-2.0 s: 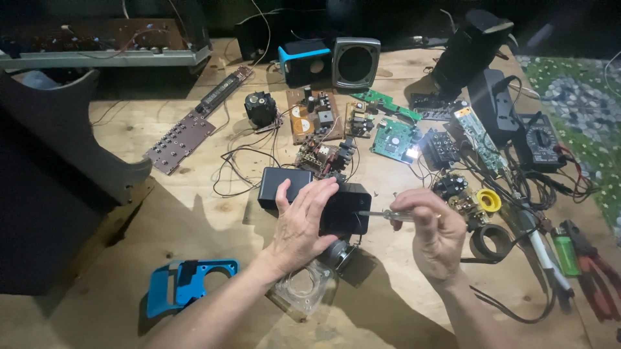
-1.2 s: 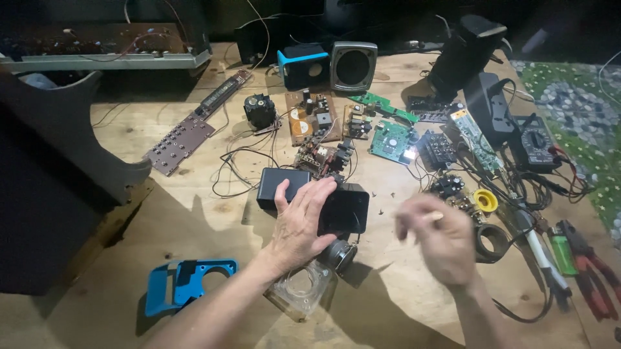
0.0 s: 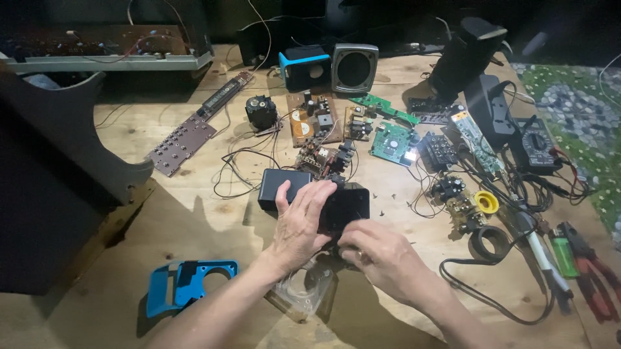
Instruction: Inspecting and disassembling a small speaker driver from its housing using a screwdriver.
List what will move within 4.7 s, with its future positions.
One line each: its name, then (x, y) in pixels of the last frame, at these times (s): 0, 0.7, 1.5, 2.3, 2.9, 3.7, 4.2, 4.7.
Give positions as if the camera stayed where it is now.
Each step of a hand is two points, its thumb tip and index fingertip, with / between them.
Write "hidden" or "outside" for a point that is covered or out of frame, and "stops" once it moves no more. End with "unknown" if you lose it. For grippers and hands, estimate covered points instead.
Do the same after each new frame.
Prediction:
small clear-handled screwdriver: hidden (385, 234) (377, 203) (380, 200) (374, 198) (376, 200) (386, 197) (386, 197)
small square-framed speaker driver: (342, 254) (354, 247) stops
right hand: (341, 253)/(343, 245) (369, 238)/(369, 233) (347, 194)/(348, 202) (353, 196)/(355, 197) (348, 192)/(346, 195) (352, 195)/(353, 199) (370, 180)/(378, 201) (380, 168)/(378, 195)

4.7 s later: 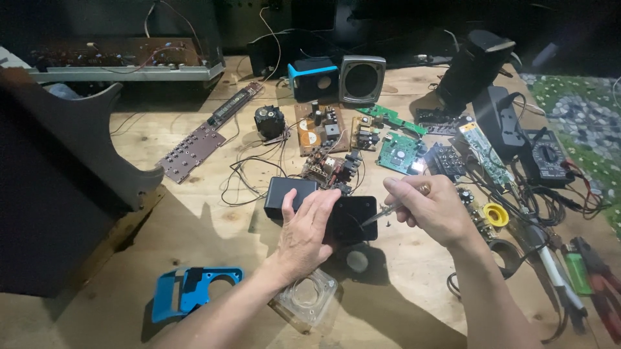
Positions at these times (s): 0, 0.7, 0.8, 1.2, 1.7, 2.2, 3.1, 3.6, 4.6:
small clear-handled screwdriver: (393, 207) (397, 206) (385, 211) (381, 212) stops
right hand: (387, 179)/(384, 206) (368, 196)/(371, 207) (362, 206)/(365, 210) (356, 210)/(358, 211) (355, 210)/(357, 209) (360, 213)/(361, 213) stops

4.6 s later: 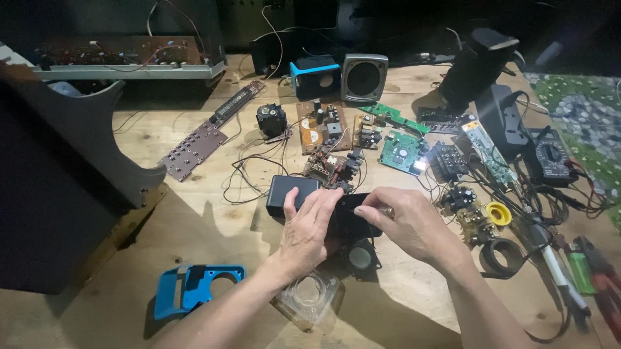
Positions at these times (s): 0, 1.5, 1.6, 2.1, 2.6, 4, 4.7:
small clear-handled screwdriver: (381, 210) (387, 210) (385, 209) (387, 208) (409, 206) (386, 219) (381, 216)
right hand: (359, 208)/(360, 212) (363, 207)/(364, 212) (362, 206)/(364, 212) (362, 204)/(363, 209) (387, 202)/(389, 207) (370, 219)/(370, 215) (359, 215)/(357, 209)

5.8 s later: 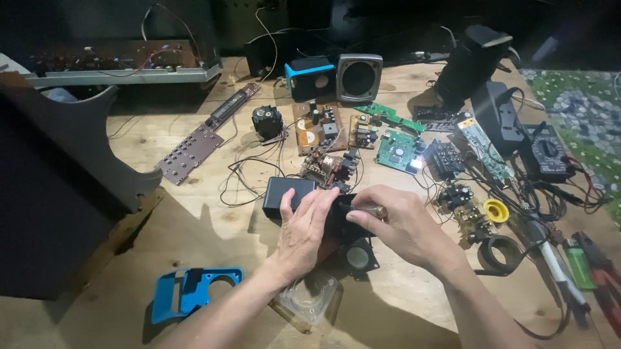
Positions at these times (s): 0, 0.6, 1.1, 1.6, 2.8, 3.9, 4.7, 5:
small clear-handled screwdriver: (372, 211) (374, 211) (386, 216) (381, 218) (383, 225) (372, 210) (387, 204) (380, 202)
left hand: (329, 235)/(334, 192) (325, 232)/(336, 192) (323, 240)/(337, 192) (325, 243)/(338, 193) (326, 239)/(337, 192) (320, 229)/(338, 191) (323, 242)/(339, 194) (316, 234)/(338, 191)
right hand: (353, 215)/(349, 204) (355, 212)/(353, 204) (367, 215)/(367, 213) (357, 221)/(358, 219) (361, 226)/(360, 223) (354, 216)/(351, 206) (370, 206)/(369, 201) (358, 205)/(358, 199)

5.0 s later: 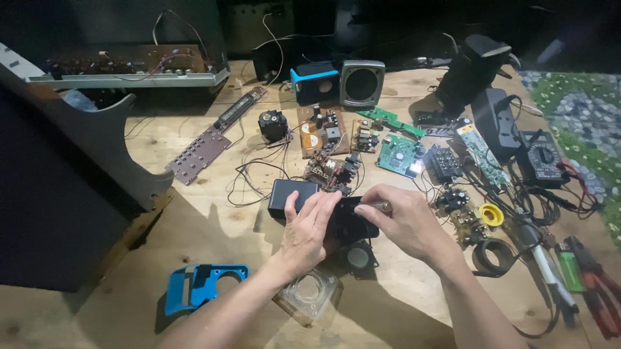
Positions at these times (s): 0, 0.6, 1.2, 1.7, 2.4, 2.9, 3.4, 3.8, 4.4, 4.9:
small clear-handled screwdriver: (378, 207) (373, 207) (370, 217) (376, 210) (374, 206) (369, 213) (367, 218) (366, 219) (371, 214) (383, 210)
left hand: (319, 234)/(340, 195) (314, 232)/(339, 194) (320, 230)/(338, 194) (325, 237)/(339, 194) (315, 234)/(340, 194) (314, 230)/(339, 193) (335, 237)/(337, 195) stops
right hand: (358, 209)/(358, 203) (354, 210)/(351, 204) (351, 221)/(351, 211) (356, 215)/(354, 205) (356, 209)/(355, 204) (350, 217)/(347, 211) (349, 219)/(349, 215) (347, 222)/(347, 218) (353, 216)/(354, 214) (361, 212)/(364, 212)

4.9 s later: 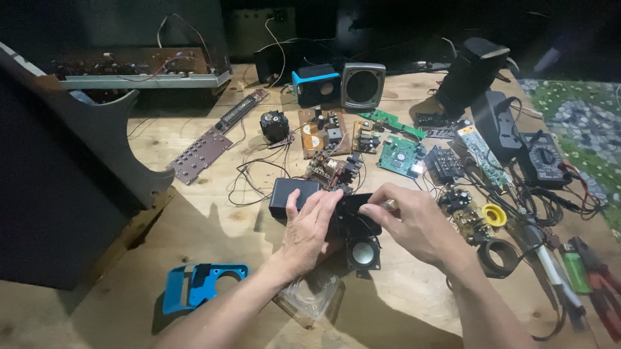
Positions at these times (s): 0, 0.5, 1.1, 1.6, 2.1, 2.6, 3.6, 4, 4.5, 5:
small clear-handled screwdriver: (386, 206) (387, 211) (381, 217) (383, 210) (384, 203) (384, 202) (374, 207) (370, 209) (375, 204) (386, 203)
right hand: (364, 208)/(366, 208) (370, 213)/(372, 216) (362, 220)/(365, 223) (366, 212)/(370, 212) (368, 207)/(370, 202) (370, 204)/(369, 197) (358, 212)/(353, 199) (357, 214)/(351, 202) (361, 210)/(356, 198) (371, 209)/(368, 199)

